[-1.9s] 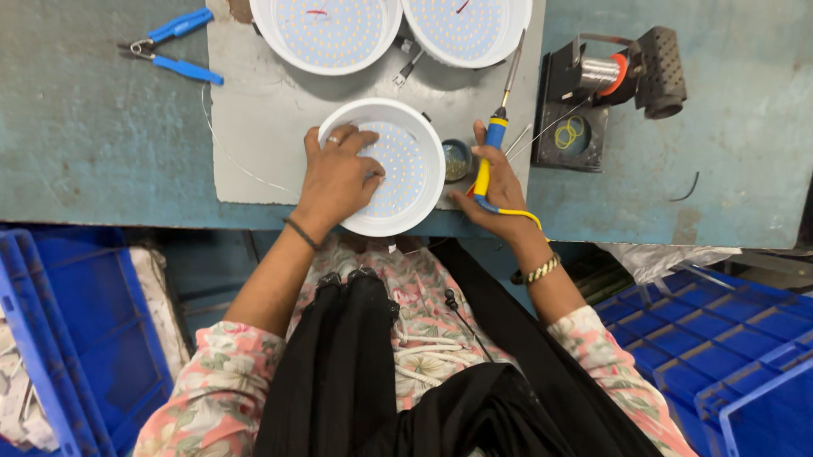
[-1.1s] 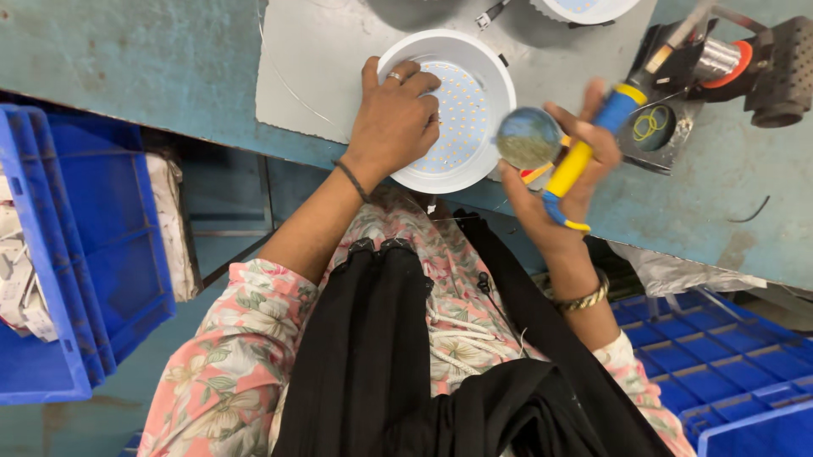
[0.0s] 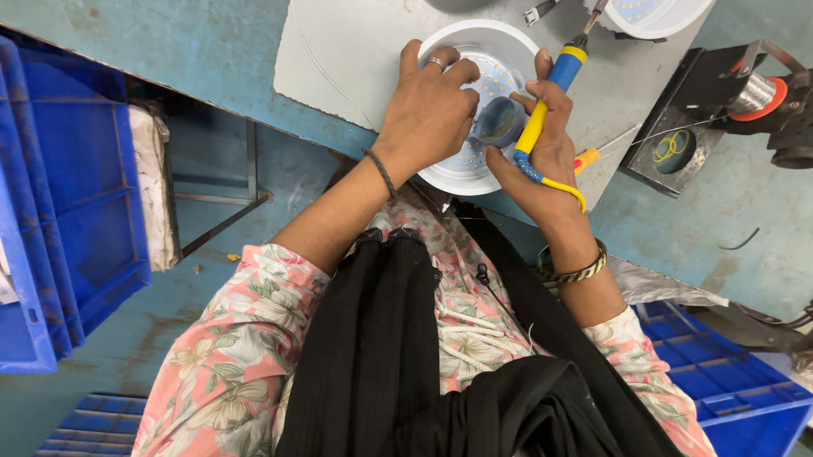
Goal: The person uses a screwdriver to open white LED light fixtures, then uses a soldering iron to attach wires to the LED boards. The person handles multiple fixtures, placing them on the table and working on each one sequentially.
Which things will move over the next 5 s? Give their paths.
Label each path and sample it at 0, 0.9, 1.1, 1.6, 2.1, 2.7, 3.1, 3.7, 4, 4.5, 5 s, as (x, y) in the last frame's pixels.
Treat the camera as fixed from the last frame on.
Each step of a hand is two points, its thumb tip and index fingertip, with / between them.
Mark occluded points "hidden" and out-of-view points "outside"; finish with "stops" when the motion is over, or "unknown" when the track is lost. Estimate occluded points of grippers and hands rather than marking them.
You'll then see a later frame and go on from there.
blue and yellow soldering iron: (565, 70) (560, 79) (600, 103) (649, 133) (653, 163) (529, 153) (532, 156) (607, 182) (614, 173) (611, 167) (610, 163)
round white LED light fixture: (473, 108) (468, 106) (471, 103) (461, 96) (458, 96) (459, 110) (463, 116) stops
small round blue flux tin: (499, 122) (498, 130) (524, 135) (584, 126) (566, 132) stops
left hand: (462, 114)/(464, 113) (461, 112)/(459, 110) (461, 108)/(455, 109) (446, 102)/(441, 104) (447, 106)/(446, 107) (445, 120)/(444, 121) (445, 116)/(438, 113) (440, 114)/(437, 111) (440, 117)/(436, 117) (444, 111)/(438, 109) (441, 118)/(439, 122)
right hand: (488, 150)/(531, 94) (487, 158)/(530, 95) (508, 162)/(570, 122) (556, 137)/(620, 129) (551, 163)/(618, 160) (467, 187)/(504, 169) (464, 197)/(507, 175) (538, 207)/(587, 190) (584, 209)/(622, 171) (586, 208)/(629, 161) (591, 196)/(633, 153)

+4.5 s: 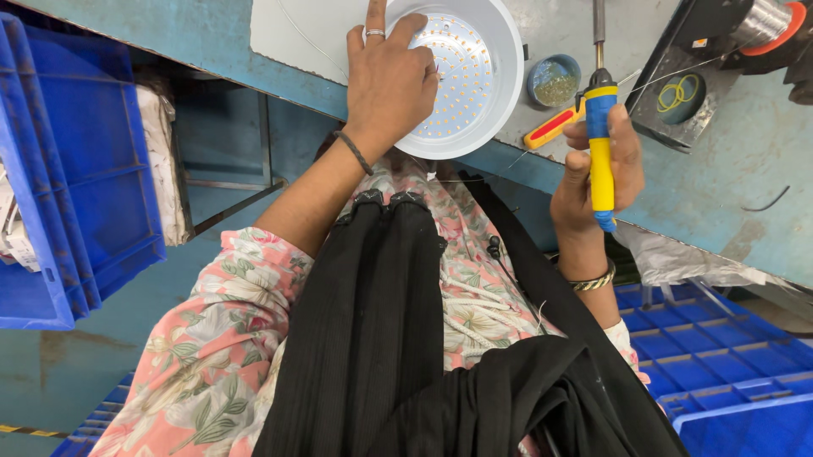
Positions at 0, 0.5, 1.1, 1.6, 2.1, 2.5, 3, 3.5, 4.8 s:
blue and yellow soldering iron: (600, 112) (599, 107) (578, 121) (579, 125) (563, 134) (544, 127) (534, 125) (539, 127) (567, 130)
right hand: (574, 157)/(621, 105) (578, 143)/(624, 95) (591, 140)/(600, 111) (590, 146)/(600, 115) (578, 145)/(579, 121) (564, 127)/(562, 117) (553, 123)/(551, 114) (556, 125)/(552, 115) (592, 134)/(588, 123)

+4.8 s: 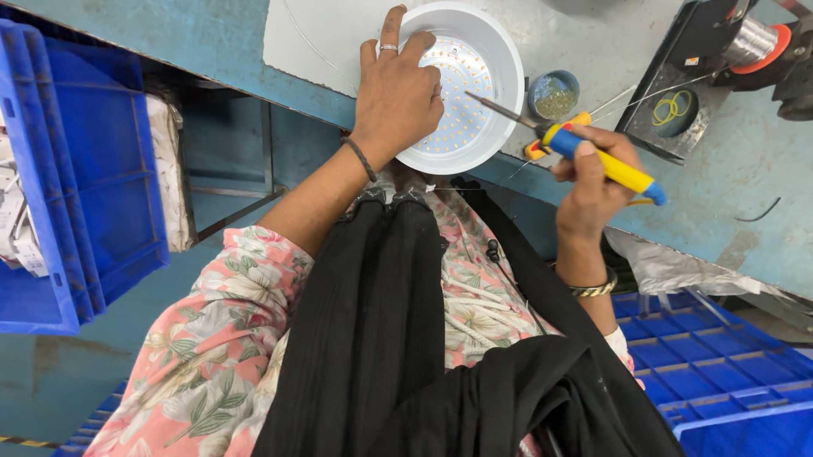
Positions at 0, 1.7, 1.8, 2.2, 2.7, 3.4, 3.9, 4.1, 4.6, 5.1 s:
blue and yellow soldering iron: (567, 142) (607, 146) (604, 149) (598, 150) (596, 144) (598, 147) (598, 147) (610, 148) (643, 135) (670, 142)
round white LED light fixture: (448, 89) (444, 94) (444, 94) (444, 94) (444, 94) (444, 94) (444, 94) (444, 94) (422, 80) (445, 78)
thin piece of solder wire: (307, 41) hidden hidden (390, 70) (404, 54) (402, 55) (384, 49) (276, 64) stops
right hand: (591, 146)/(586, 136) (636, 159)/(623, 133) (637, 157)/(613, 134) (627, 146)/(600, 142) (626, 137)/(599, 135) (627, 140)/(599, 137) (628, 141)/(599, 136) (638, 147)/(609, 134) (669, 161)/(660, 123) (697, 179)/(701, 136)

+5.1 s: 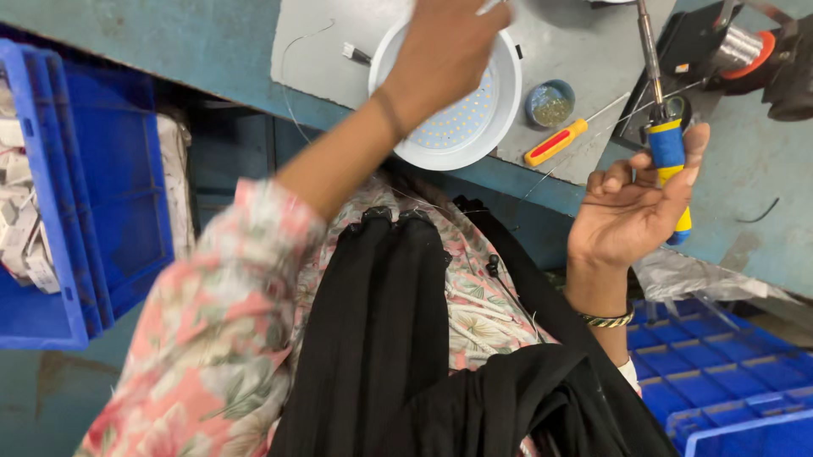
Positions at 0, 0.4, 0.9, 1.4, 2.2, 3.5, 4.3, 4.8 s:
blue and yellow soldering iron: (666, 145) (633, 134) (617, 145) (608, 136) (607, 85) (516, 56) (510, 55) (515, 61)
small round blue flux tin: (549, 104) (549, 104) (549, 104) (549, 104) (554, 110) (467, 105) stops
left hand: (467, 55)/(485, 41) (433, 94)/(440, 90) (441, 100)/(439, 99) (433, 97)/(428, 98) (429, 99)/(426, 102) (438, 96)/(438, 92) stops
right hand: (694, 180)/(696, 139) (668, 165)/(662, 126) (649, 172)/(640, 135) (630, 174)/(629, 132) (526, 134)/(581, 86) (466, 136)/(492, 70) (459, 130)/(487, 70) (467, 134)/(493, 75)

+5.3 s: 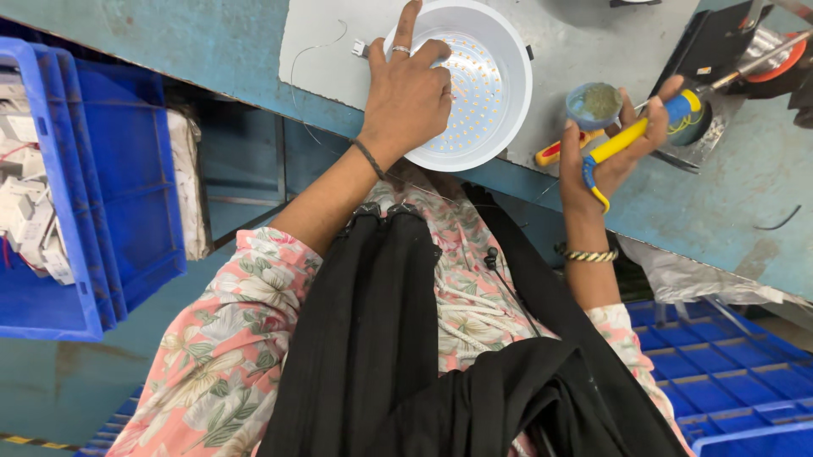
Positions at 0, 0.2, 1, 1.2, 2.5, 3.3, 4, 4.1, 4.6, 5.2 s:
blue and yellow soldering iron: (677, 109) (657, 104) (609, 144) (571, 155) (532, 139) (533, 137) (527, 137) (536, 138) (549, 142) (712, 181)
round white LED light fixture: (457, 86) (455, 85) (456, 86) (456, 85) (455, 87) (456, 88) (455, 87) (454, 87) (454, 86) (362, 51)
left hand: (441, 88)/(439, 90) (436, 88)/(436, 92) (437, 88)/(437, 92) (438, 89)/(437, 90) (436, 87)/(437, 88) (437, 89)/(435, 91) (436, 91)/(435, 94) (436, 93)/(435, 95) (436, 92)/(436, 95) (305, 49)/(298, 23)
right hand: (568, 126)/(649, 104) (559, 124)/(633, 101) (606, 171)/(630, 132) (586, 157)/(590, 140) (538, 140)/(539, 128) (538, 138)/(538, 127) (536, 139)/(536, 128) (542, 138)/(544, 128) (561, 145)/(561, 133) (723, 204)/(740, 173)

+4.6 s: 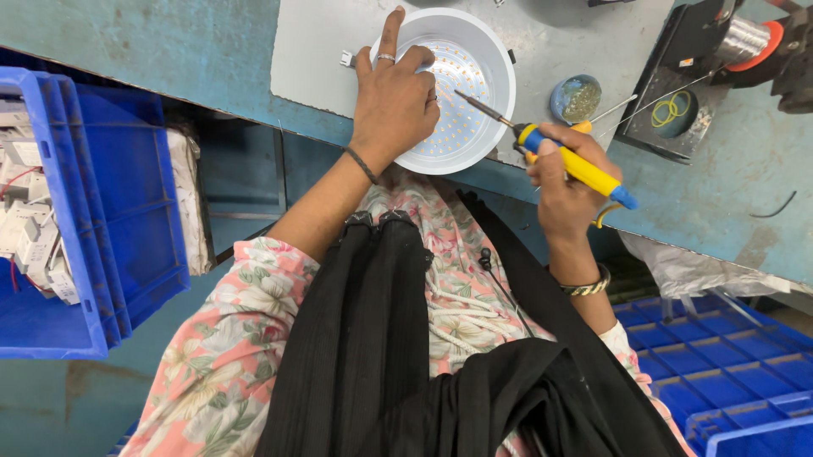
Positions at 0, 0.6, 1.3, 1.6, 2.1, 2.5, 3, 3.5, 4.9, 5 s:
blue and yellow soldering iron: (537, 141) (701, 170) (642, 114) (578, 108) (523, 20) (500, 13) (471, 55) (470, 62) (489, 73) (507, 84)
round white LED light fixture: (442, 91) (350, 62) outside stops
left hand: (425, 98)/(425, 101) (296, 63)/(288, 39) outside outside outside (420, 7)/outside (408, 10)/(405, 12) (414, 18)/(413, 16) (413, 14)/(401, 14) (413, 11)/(402, 9)
right hand: (549, 142)/(549, 131) (713, 192)/(729, 161) (621, 134)/(666, 113) (564, 130)/(597, 106) (481, 58)/(502, 18) (467, 65)/(475, 7) (413, 108)/(447, 47) (411, 106)/(446, 55) (423, 110)/(468, 65) (439, 117)/(486, 76)

